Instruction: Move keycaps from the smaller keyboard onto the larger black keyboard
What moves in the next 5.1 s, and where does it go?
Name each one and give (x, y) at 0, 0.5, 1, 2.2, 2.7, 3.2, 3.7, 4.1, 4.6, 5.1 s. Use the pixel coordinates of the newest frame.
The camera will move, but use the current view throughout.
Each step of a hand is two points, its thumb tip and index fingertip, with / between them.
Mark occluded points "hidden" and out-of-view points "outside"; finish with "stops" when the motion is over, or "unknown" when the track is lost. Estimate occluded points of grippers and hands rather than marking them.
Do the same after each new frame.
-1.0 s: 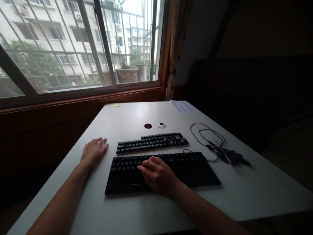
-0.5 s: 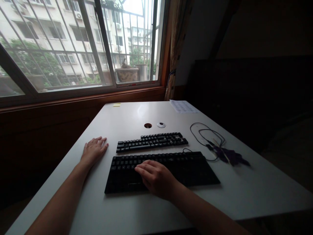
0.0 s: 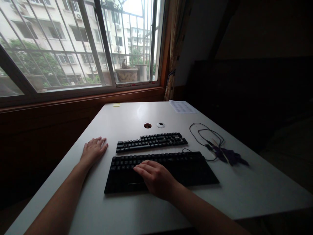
black keycap: (142, 137) (142, 137) (142, 137) (142, 137) (142, 137) (140, 137) (138, 135) (137, 133) (142, 159) (146, 165)
right hand: (143, 176)/(133, 171) (137, 180)/(132, 171) (137, 182)/(132, 173) (142, 161)/(136, 156) (147, 136)/(141, 133) (145, 137)/(140, 135) (141, 133)/(138, 132) (138, 136)/(136, 133) (146, 163)/(144, 159) (149, 167)/(147, 166)

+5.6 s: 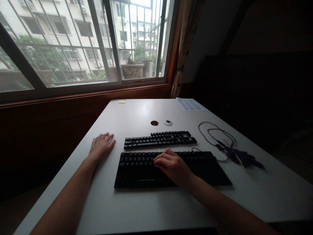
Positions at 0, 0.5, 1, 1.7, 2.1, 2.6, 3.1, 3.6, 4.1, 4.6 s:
black keycap: (155, 163) (155, 162) (155, 163) (158, 161) (159, 159) (160, 159) (161, 159) (159, 160) (155, 164) (155, 164)
right hand: (156, 165)/(154, 167) (156, 164)/(154, 166) (157, 166)/(155, 165) (160, 163)/(158, 161) (162, 161)/(159, 157) (162, 161)/(160, 158) (164, 160)/(163, 159) (161, 162)/(161, 160) (156, 165)/(154, 166) (156, 166)/(153, 166)

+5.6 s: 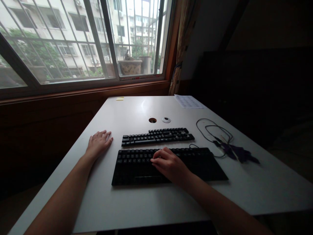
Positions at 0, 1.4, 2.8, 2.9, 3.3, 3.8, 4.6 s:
right hand: (154, 163)/(152, 164) (154, 164)/(155, 166) (155, 163)/(152, 163) (156, 162)/(153, 164) (153, 169)/(145, 165) (153, 169)/(145, 166) (147, 171)/(142, 165)

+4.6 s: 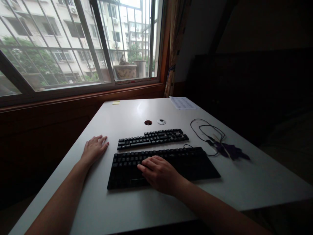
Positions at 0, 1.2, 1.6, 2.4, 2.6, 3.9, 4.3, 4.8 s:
right hand: (143, 174)/(138, 168) (140, 175)/(133, 167) (141, 176)/(135, 166) (138, 182)/(134, 169) (138, 182)/(133, 168) (139, 179)/(134, 168) stops

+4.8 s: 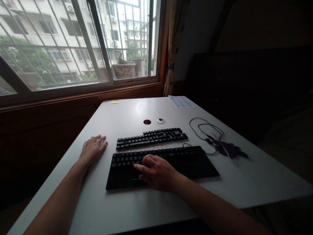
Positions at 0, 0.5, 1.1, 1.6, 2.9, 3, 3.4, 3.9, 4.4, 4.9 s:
black keycap: (145, 133) (145, 133) (145, 133) (145, 133) (142, 132) (142, 131) (141, 129) (148, 149) (153, 159) (153, 161)
right hand: (140, 177)/(134, 167) (141, 176)/(135, 165) (142, 180)/(136, 170) (153, 138)/(145, 132) (144, 129)/(141, 127) (143, 130)/(140, 128) (142, 132)/(139, 130) (150, 149)/(149, 147) (154, 161)/(153, 161) (153, 162)/(152, 163)

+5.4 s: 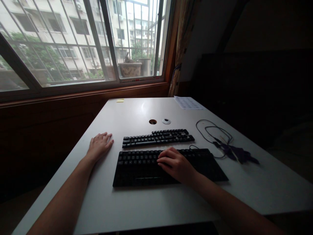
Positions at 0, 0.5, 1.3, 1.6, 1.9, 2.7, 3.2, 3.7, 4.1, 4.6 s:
right hand: (160, 163)/(157, 164) (160, 156)/(155, 148) (157, 158)/(156, 150) stops

